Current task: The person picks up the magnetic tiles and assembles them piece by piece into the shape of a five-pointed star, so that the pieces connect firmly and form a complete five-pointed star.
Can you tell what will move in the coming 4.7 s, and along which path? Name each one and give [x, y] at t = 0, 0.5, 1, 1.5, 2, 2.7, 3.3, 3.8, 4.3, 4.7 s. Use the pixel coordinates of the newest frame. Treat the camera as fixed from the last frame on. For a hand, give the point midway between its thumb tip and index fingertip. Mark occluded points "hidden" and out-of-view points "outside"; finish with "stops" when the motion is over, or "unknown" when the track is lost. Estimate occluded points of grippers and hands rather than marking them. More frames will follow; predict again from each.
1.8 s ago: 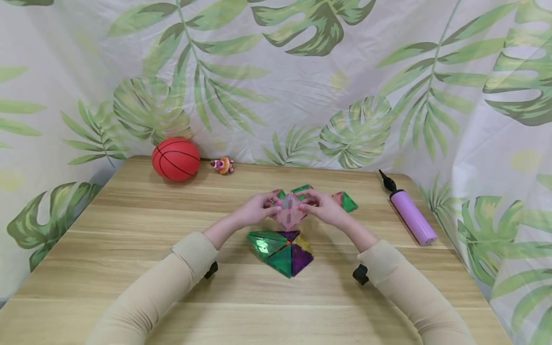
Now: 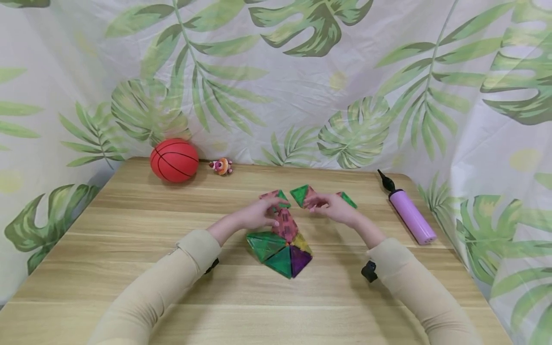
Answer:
pink magnetic tile pair: [285, 225] [283, 226] [277, 233] [271, 239] stops
pink and green magnetic tile pair: [344, 199] [340, 201] [339, 204] [338, 204] [320, 205] [295, 215] [291, 213] [290, 212] [291, 214] [289, 220]
left hand: [274, 213] [273, 217] [264, 218] [253, 230] [259, 222] [276, 209] [270, 207] [270, 207] [273, 206] [272, 212]
right hand: [298, 205] [325, 199] [325, 203] [322, 204] [304, 206] [281, 216] [279, 206] [289, 201] [290, 203] [288, 208]

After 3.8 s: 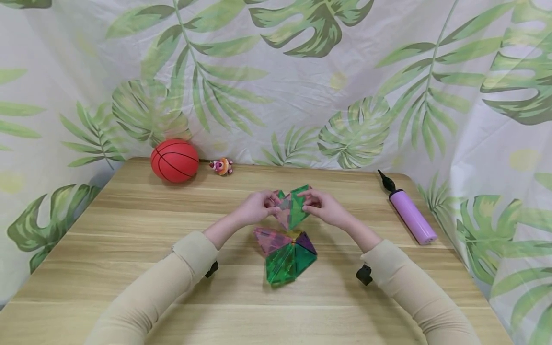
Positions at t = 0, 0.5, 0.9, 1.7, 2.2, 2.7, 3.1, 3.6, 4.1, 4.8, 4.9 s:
multicolored magnetic tile base: [292, 257] [292, 257] [292, 257] [290, 258] [291, 259] [292, 259] [294, 258] [300, 256] [303, 253] stops
pink magnetic tile pair: [273, 241] [273, 241] [273, 241] [271, 242] [271, 244] [269, 246] [270, 249] [273, 252] [278, 255] stops
pink and green magnetic tile pair: [291, 212] [291, 214] [290, 220] [287, 224] [287, 224] [283, 224] [281, 225] [276, 228] [272, 232] stops
pink and green magnetic tile pair: [303, 190] [303, 190] [303, 190] [303, 190] [303, 196] [303, 196] [303, 197] [306, 198] stops
left hand: [270, 207] [273, 206] [272, 212] [271, 213] [276, 213] [271, 214] [267, 208] [261, 219] [255, 227] [257, 217] [261, 212]
right hand: [289, 201] [290, 203] [288, 208] [286, 214] [293, 196] [294, 195] [291, 195] [294, 200] [294, 200] stops

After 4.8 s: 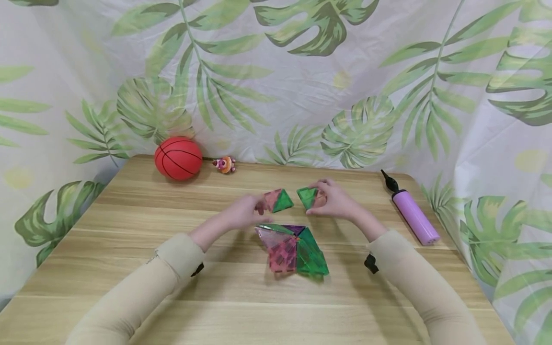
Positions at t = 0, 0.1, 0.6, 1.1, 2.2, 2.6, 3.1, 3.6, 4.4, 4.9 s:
pink magnetic tile pair: [282, 256] [282, 256] [282, 256] [282, 256] [282, 256] [282, 256] [281, 259] [281, 258] [290, 259] [298, 255]
pink and green magnetic tile pair: [311, 197] [308, 200] [295, 214] [293, 209] [294, 213] [294, 217] [292, 221] [293, 223] [287, 221] [281, 220]
pink and green magnetic tile pair: [278, 200] [278, 200] [278, 200] [278, 200] [278, 200] [278, 200] [278, 200] [279, 199] [269, 197] [258, 199]
left hand: [260, 216] [263, 210] [275, 205] [272, 203] [277, 205] [277, 209] [272, 208] [262, 191] [254, 196] [243, 195]
right hand: [297, 199] [293, 202] [280, 214] [288, 199] [292, 202] [291, 208] [290, 211] [290, 231] [290, 237] [293, 233]

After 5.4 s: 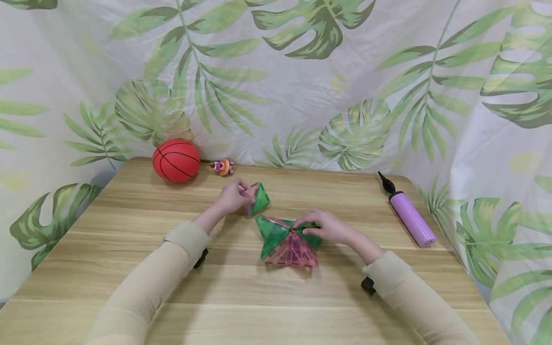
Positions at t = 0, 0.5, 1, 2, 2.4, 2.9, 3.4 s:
multicolored magnetic tile base: [308, 238] [308, 235] [308, 235] [308, 235] [308, 235] [306, 234] [304, 226]
pink magnetic tile pair: [302, 252] [303, 252] [303, 252] [303, 252] [303, 252] [303, 251] [300, 241]
pink and green magnetic tile pair: [277, 250] [277, 250] [277, 250] [277, 250] [277, 250] [277, 249] [275, 239]
pink and green magnetic tile pair: [255, 199] [283, 197] [290, 206] [290, 214] [290, 214] [290, 214] [288, 207]
left hand: [242, 194] [268, 193] [276, 197] [276, 206] [262, 202] [246, 217] [245, 209]
right hand: [288, 228] [287, 196] [292, 199] [288, 212] [302, 209] [314, 224] [311, 216]

